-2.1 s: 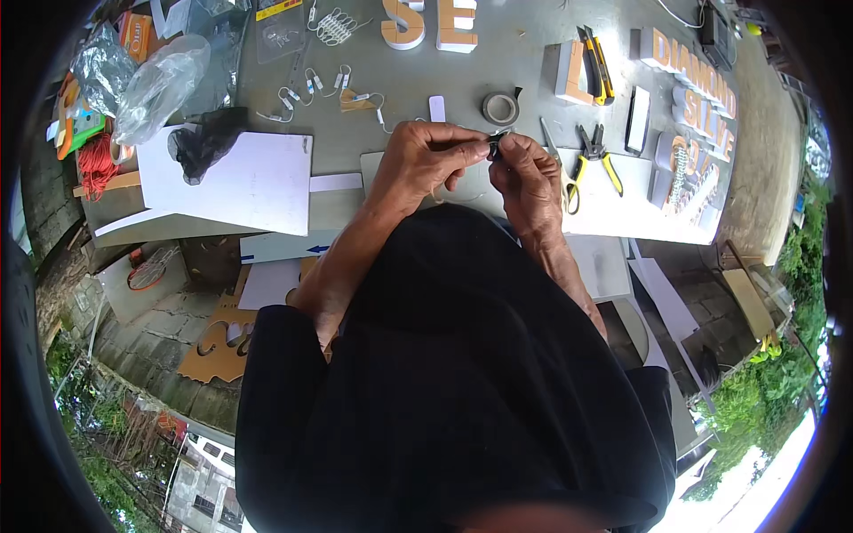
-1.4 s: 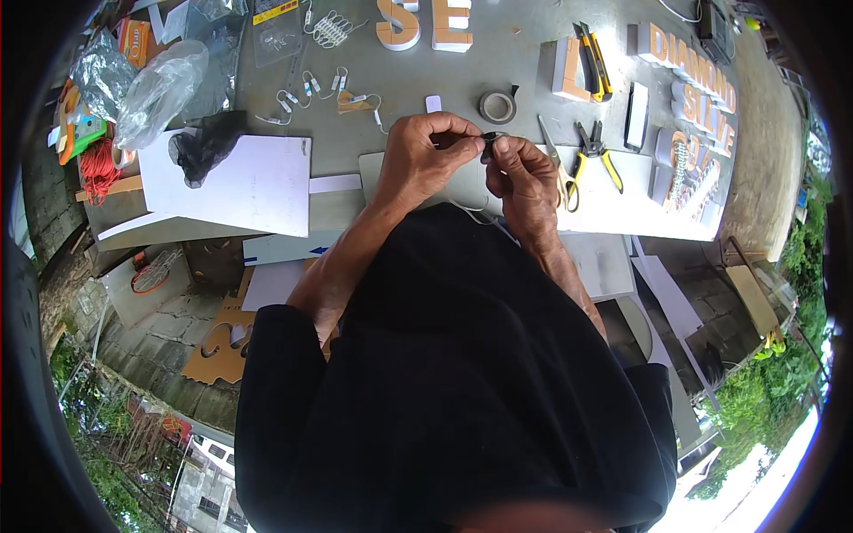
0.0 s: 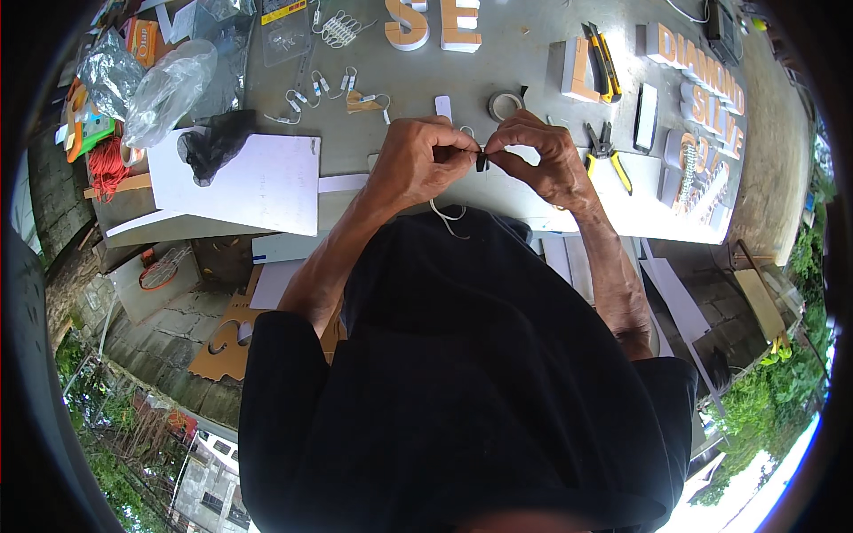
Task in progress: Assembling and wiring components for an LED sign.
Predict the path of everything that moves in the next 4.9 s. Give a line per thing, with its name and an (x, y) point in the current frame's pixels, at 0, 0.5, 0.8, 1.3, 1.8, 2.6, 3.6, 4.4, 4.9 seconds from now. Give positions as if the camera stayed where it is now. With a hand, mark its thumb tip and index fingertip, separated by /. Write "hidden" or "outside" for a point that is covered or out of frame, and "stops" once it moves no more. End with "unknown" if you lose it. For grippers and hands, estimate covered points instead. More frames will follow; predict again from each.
white LED module string with lead wire: (469, 147) (472, 149) (473, 151) (481, 161) (485, 155) (483, 158) (486, 165) (488, 179) (489, 177)
small piece of black electrical tape: (481, 161) (485, 163) (482, 172) (488, 177) (487, 174) (492, 172) (501, 171) (493, 181) (497, 190)
left hand: (473, 157)/(474, 150) (474, 160)/(480, 155) (472, 163)/(472, 158) (478, 172)/(479, 166) (481, 165)/(480, 166) (486, 182)/(490, 175) (490, 178)/(490, 178) (479, 176)/(485, 168) (487, 187)/(488, 181)
right hand: (492, 161)/(490, 149) (492, 157)/(488, 151) (490, 168)/(492, 161) (497, 167)/(500, 164) (501, 174)/(497, 160) (497, 184)/(500, 174) (502, 188)/(516, 171) (503, 181)/(508, 178) (501, 189)/(504, 184)

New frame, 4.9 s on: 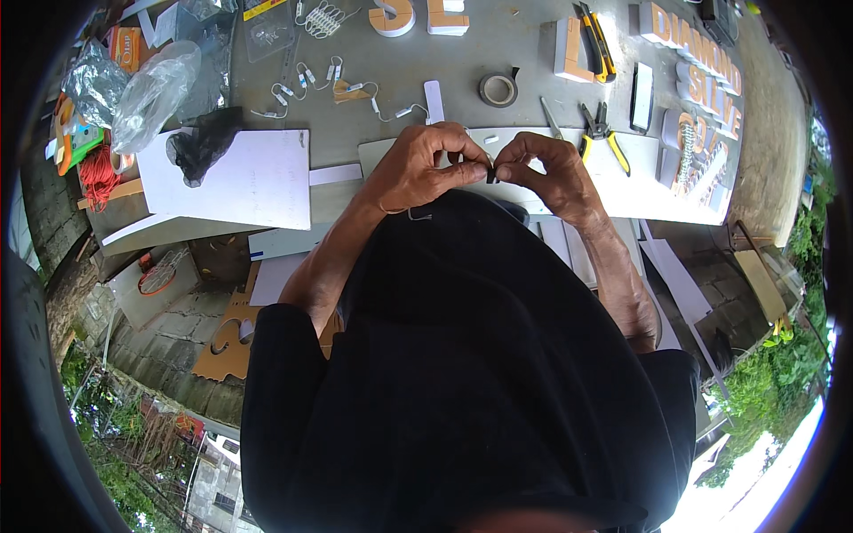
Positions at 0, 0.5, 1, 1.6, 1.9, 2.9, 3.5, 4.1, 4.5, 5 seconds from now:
small piece of black electrical tape: (490, 175) (490, 172) (495, 168) (508, 157) (498, 152) (487, 163) (491, 170) stops
right hand: (495, 173)/(498, 167) (501, 178)/(496, 156) (497, 177)/(503, 163) (506, 166)/(512, 164) (501, 171)/(516, 140) (499, 168)/(502, 162) (504, 168)/(500, 154) (501, 175)/(494, 157) (492, 181)/(491, 165) (494, 179)/(499, 167)

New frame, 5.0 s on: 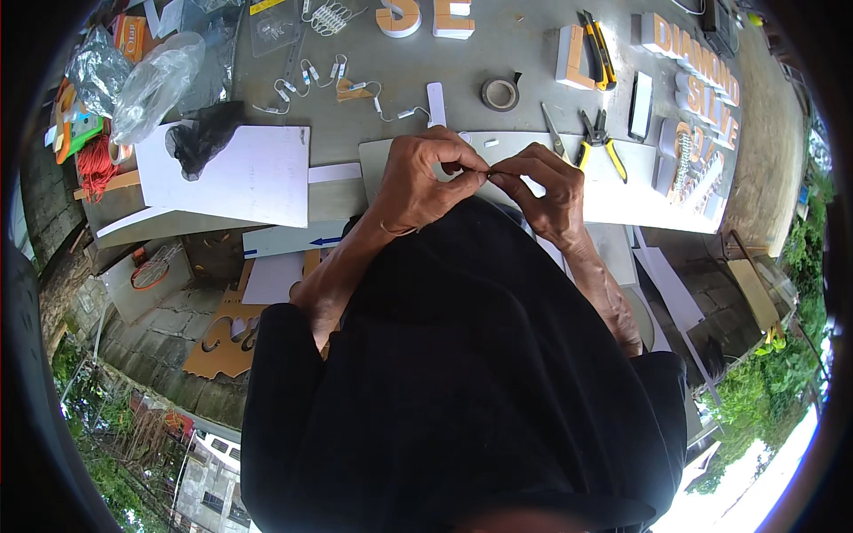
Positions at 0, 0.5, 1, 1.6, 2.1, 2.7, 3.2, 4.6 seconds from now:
white LED module string with lead wire: (482, 173) (491, 170) (487, 158) (490, 160) (486, 156) (490, 146) (412, 158) (399, 146)
small piece of black electrical tape: (489, 175) (496, 172) (495, 171) (495, 166) (489, 159) (491, 126) (381, 116) (330, 126)
left hand: (478, 179)/(486, 168) (488, 176)/(492, 166) (482, 174)/(485, 167) (488, 167)/(493, 157) (482, 159)/(481, 151) (471, 146)/(479, 136) (385, 122)/(397, 120) (315, 116)/(324, 108)
right hand: (495, 182)/(500, 171) (499, 184)/(505, 175) (503, 173)/(506, 165) (503, 167)/(510, 163) (493, 158)/(498, 154) (507, 123)/(500, 133) (482, 155)/(480, 132) (468, 172)/(450, 153)

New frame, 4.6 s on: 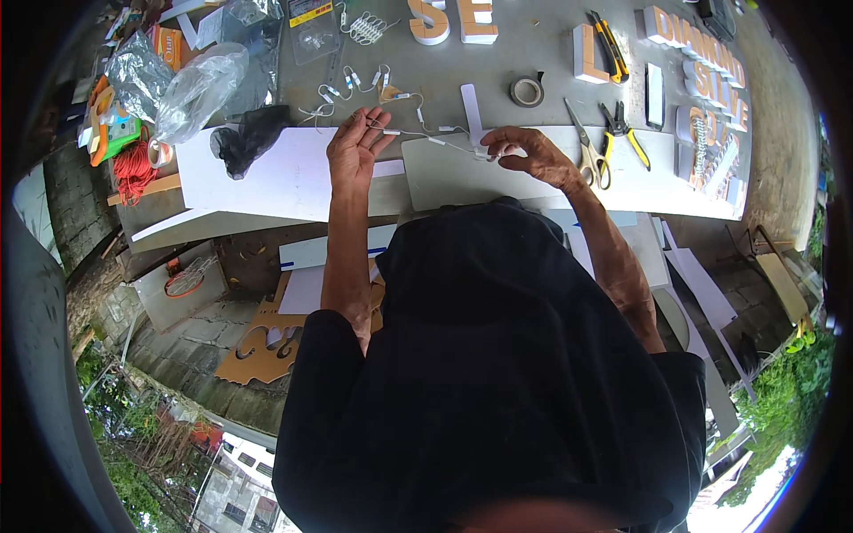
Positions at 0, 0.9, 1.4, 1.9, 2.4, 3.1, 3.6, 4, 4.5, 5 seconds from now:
white LED module string with lead wire: (437, 141) (434, 125) (441, 114) (445, 112) (443, 109) (452, 117) (481, 136) (485, 141) (489, 132) (494, 133)
small piece of black electrical tape: (372, 125) (361, 108) (365, 96) (356, 95) (358, 95) (364, 88) (395, 113) stops
scissors with cream handles: (588, 151) (588, 151) (588, 151) (588, 151) (588, 151) (588, 151) (588, 151) (585, 141) (573, 157) (513, 179)
left hand: (357, 115)/(365, 109) (347, 99)/(356, 93) (349, 89)/(361, 84) (340, 88)/(352, 83) (341, 89)/(352, 84) (353, 81)/(361, 80) (480, 137)/(484, 120) (480, 137)/(479, 132) (482, 122)/(479, 117) (488, 120)/(486, 120)
right hand: (503, 163)/(485, 146) (513, 158)/(502, 136) (526, 143)/(522, 131) (530, 137)/(526, 126) (533, 135)/(530, 117) (526, 152)/(522, 134) (503, 147)/(504, 127) (578, 164)/(588, 150) (573, 184)/(577, 179) (512, 209)/(511, 203)

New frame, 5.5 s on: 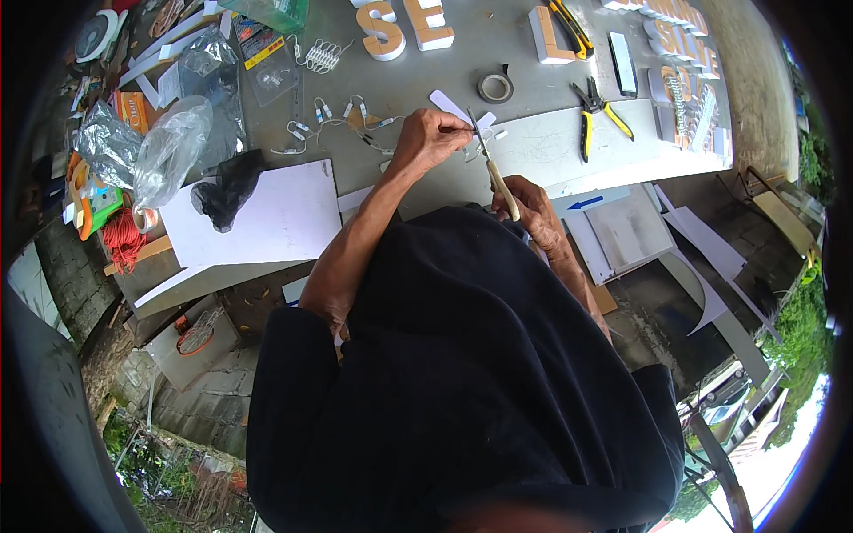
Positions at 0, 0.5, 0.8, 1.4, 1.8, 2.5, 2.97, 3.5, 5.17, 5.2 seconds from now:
white LED module string with lead wire: (473, 144) (472, 145) (462, 150) (434, 144) (423, 145) (389, 149) (408, 150) (442, 142) (455, 157) (458, 159)
small piece of black electrical tape: (367, 139) (367, 139) (367, 139) (365, 141) (370, 141) (371, 144) (382, 122) (426, 109) (440, 117) (440, 118)
scissors with cream handles: (492, 168) (492, 167) (526, 146) (557, 136) stops
left hand: (470, 136)/(469, 133) (470, 136)/(469, 132) (458, 138)/(459, 133) (414, 159)/(418, 145) (395, 168)/(392, 152) (383, 146)/(375, 163) (399, 135)/(398, 136) (426, 119)/(429, 113) (451, 137)/(453, 134) (451, 136)/(453, 133)
right hand: (498, 195)/(493, 192) (495, 195)/(492, 193) (526, 175)/(532, 169) (475, 156)/(478, 142) (447, 175)/(452, 165) (400, 157)/(395, 149) (421, 150)/(422, 145) (457, 146)/(455, 134) (459, 145)/(463, 145) (460, 144)/(464, 145)

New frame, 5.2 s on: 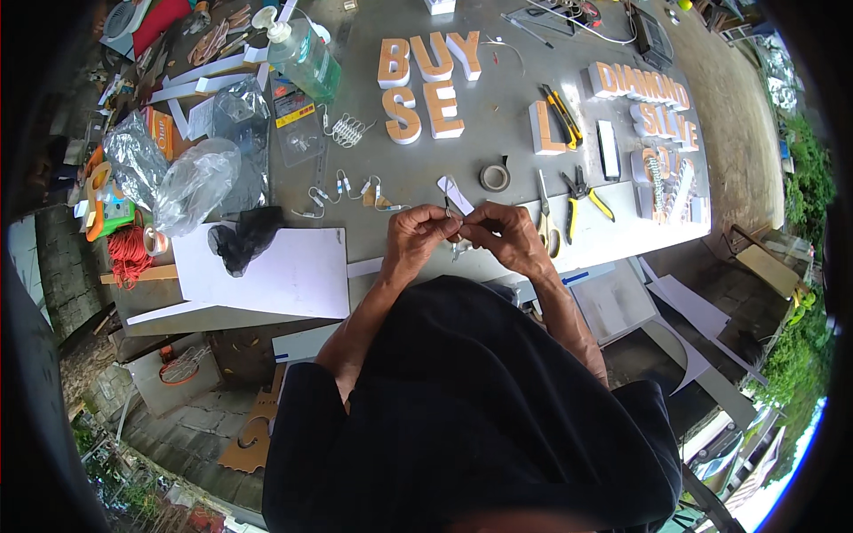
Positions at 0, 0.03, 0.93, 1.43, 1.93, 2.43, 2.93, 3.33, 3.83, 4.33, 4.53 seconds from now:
white LED module string with lead wire: (457, 240) (459, 242) (445, 222) (448, 230) (450, 234) stops
small piece of black electrical tape: (448, 204) (447, 205) (411, 194) (428, 187) (438, 173) stops
left hand: (455, 222)/(457, 219) (455, 221)/(457, 218) (424, 203)/(427, 204) (438, 198)/(438, 198) (438, 186)/(438, 181) (443, 190)/(439, 180) stops
right hand: (462, 230)/(465, 230) (463, 229)/(466, 229) (443, 230)/(452, 210) (452, 215)/(456, 210) (457, 197)/(456, 205) stops

